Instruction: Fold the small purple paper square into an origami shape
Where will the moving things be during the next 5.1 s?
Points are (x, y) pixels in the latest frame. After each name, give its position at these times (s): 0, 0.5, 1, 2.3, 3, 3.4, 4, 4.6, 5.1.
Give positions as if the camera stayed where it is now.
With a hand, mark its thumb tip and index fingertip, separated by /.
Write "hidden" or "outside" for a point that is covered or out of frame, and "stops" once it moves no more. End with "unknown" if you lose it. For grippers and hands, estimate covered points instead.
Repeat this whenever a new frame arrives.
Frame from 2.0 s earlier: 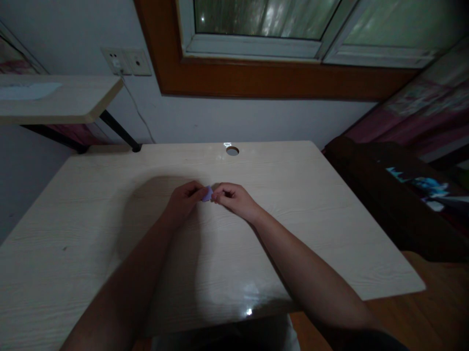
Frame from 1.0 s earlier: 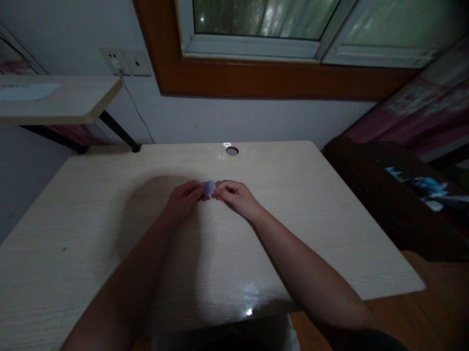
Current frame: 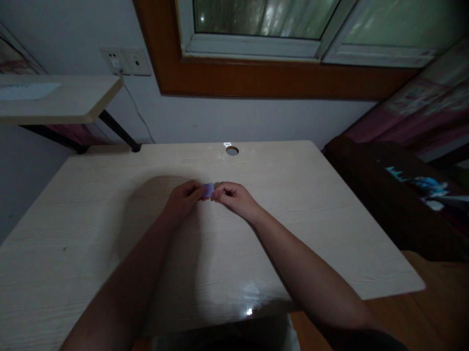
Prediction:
right hand: (214, 195)/(214, 198) (213, 197)/(213, 200) (217, 190)/(216, 192) (215, 194)/(216, 196) (219, 188)/(220, 191) (218, 189)/(219, 192) (219, 189)/(220, 192) (221, 186)/(220, 188) (214, 193)/(215, 195)

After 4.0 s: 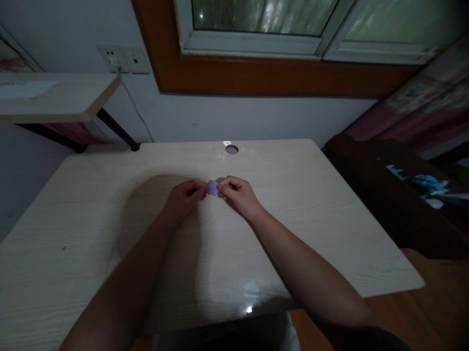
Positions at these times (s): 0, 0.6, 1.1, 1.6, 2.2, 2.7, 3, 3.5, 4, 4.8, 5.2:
left hand: (205, 190)/(204, 196) (206, 188)/(205, 189) (209, 192)/(207, 197) (208, 194)/(206, 200) (207, 192)/(204, 198) (208, 194)/(205, 198) (206, 193)/(203, 197) (202, 186)/(201, 185) (207, 191)/(203, 190) (208, 191)/(204, 192) (209, 190)/(201, 194)
right hand: (218, 187)/(219, 190) (220, 185)/(220, 187) (213, 192)/(214, 194) (214, 196)/(214, 198) (216, 192)/(215, 193) (217, 193)/(215, 194) (218, 190)/(218, 191) (219, 186)/(218, 188) (216, 190)/(215, 192) (213, 193)/(213, 193) (217, 189)/(217, 190)

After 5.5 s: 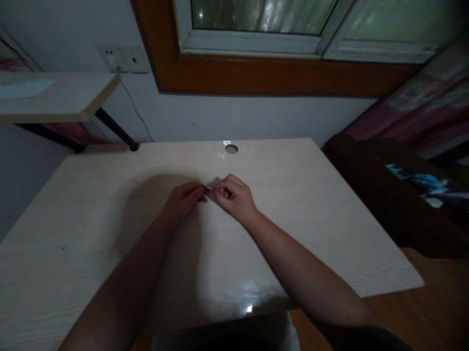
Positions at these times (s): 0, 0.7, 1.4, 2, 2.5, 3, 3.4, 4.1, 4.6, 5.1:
left hand: (205, 188)/(208, 195) (205, 190)/(205, 192) (206, 190)/(201, 181) (204, 190)/(199, 184) (207, 193)/(204, 190) (208, 195)/(206, 193) (206, 192)/(200, 189) (210, 196)/(203, 189) stops

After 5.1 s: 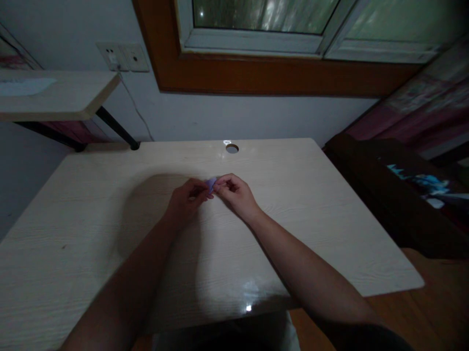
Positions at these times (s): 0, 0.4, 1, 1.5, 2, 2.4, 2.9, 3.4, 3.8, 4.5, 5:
right hand: (215, 188)/(217, 186) (215, 187)/(218, 186) (214, 188)/(217, 187) (213, 190)/(219, 184) (213, 191)/(220, 184) (213, 190)/(220, 184) (216, 185)/(221, 184) (214, 190)/(219, 185) (212, 192)/(219, 186) (213, 192)/(221, 183) (219, 185)/(225, 179)

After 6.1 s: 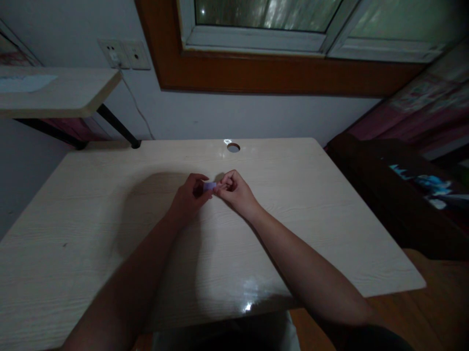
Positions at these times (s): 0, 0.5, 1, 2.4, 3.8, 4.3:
left hand: (212, 193)/(207, 181) (212, 193)/(206, 181) (203, 188)/(199, 177) (210, 191)/(203, 178) (211, 193)/(204, 181) (205, 189)/(200, 177)
right hand: (215, 190)/(225, 183) (215, 191)/(227, 183) (220, 185)/(233, 179) (216, 188)/(229, 178) (214, 189)/(225, 180) (220, 183)/(231, 177)

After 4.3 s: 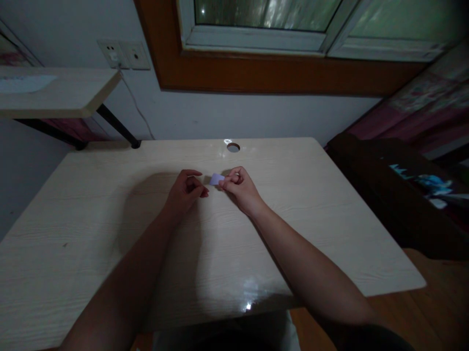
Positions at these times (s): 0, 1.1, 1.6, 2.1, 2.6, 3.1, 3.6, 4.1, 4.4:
left hand: (205, 188)/(200, 176) (213, 192)/(209, 196) stops
right hand: (220, 183)/(231, 176) (217, 188)/(224, 178) (217, 188)/(222, 176) (217, 188)/(224, 176) (217, 187)/(222, 175) (216, 188)/(221, 177) (216, 189)/(220, 178) (217, 186)/(221, 177) (218, 184)/(223, 174)

